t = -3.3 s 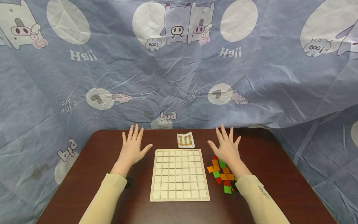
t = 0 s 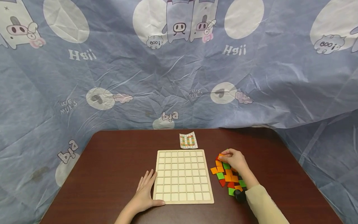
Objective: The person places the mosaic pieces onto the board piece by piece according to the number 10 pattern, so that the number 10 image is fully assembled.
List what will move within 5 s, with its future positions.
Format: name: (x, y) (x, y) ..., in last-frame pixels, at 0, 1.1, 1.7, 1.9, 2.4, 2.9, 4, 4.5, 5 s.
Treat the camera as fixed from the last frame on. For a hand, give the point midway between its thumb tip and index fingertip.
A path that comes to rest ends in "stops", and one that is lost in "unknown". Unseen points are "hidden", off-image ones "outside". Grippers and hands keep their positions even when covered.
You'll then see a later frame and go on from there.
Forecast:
orange square tile: (221, 156) (162, 160) stops
right hand: (225, 157) (166, 159) (166, 160) (166, 160) (166, 161) (167, 157) (231, 149) (232, 153) (233, 154)

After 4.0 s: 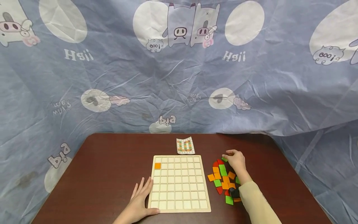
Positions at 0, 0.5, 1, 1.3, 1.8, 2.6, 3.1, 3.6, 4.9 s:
green square tile: (225, 158) (225, 158) (227, 158) (217, 155) (188, 155) (165, 163) stops
right hand: (229, 154) (229, 158) (230, 160) (222, 155) (192, 154) (168, 162) (167, 164) (168, 164) (220, 155)

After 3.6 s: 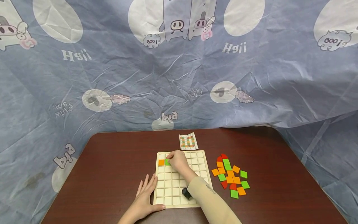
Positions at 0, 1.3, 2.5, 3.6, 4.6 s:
green square tile: (243, 174) hidden (244, 175) (215, 161) (170, 163)
right hand: (171, 161) (223, 150) (247, 176) (218, 160) (174, 162)

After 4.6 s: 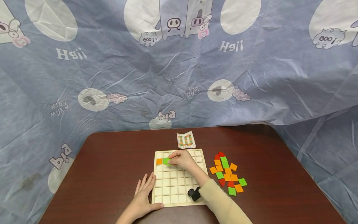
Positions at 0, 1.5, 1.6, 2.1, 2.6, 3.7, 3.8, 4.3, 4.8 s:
orange square tile: (233, 167) (233, 167) (233, 167) (233, 167) (233, 167) (234, 167) (234, 167) (228, 159) (199, 157)
right hand: (172, 160) (170, 167) (172, 165) (204, 149) (235, 154) (237, 168) (238, 168) (230, 160) (204, 158)

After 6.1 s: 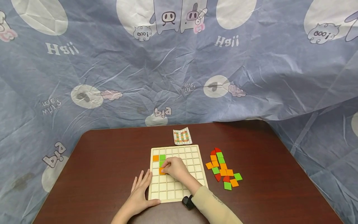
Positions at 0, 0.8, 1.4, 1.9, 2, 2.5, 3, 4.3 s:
green square tile: (238, 177) (238, 177) (238, 177) (238, 177) (238, 177) (238, 177) (239, 179) (204, 164)
right hand: (166, 170) (170, 166) (206, 152) (235, 159) (238, 162) (240, 174) (241, 179) (207, 166)

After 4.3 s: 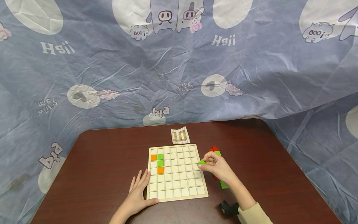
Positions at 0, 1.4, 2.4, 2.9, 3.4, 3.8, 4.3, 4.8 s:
green square tile: (202, 163) (160, 177) stops
right hand: (205, 165) (164, 177) (168, 170) (191, 155) (225, 154) (232, 164) (231, 172) (231, 174)

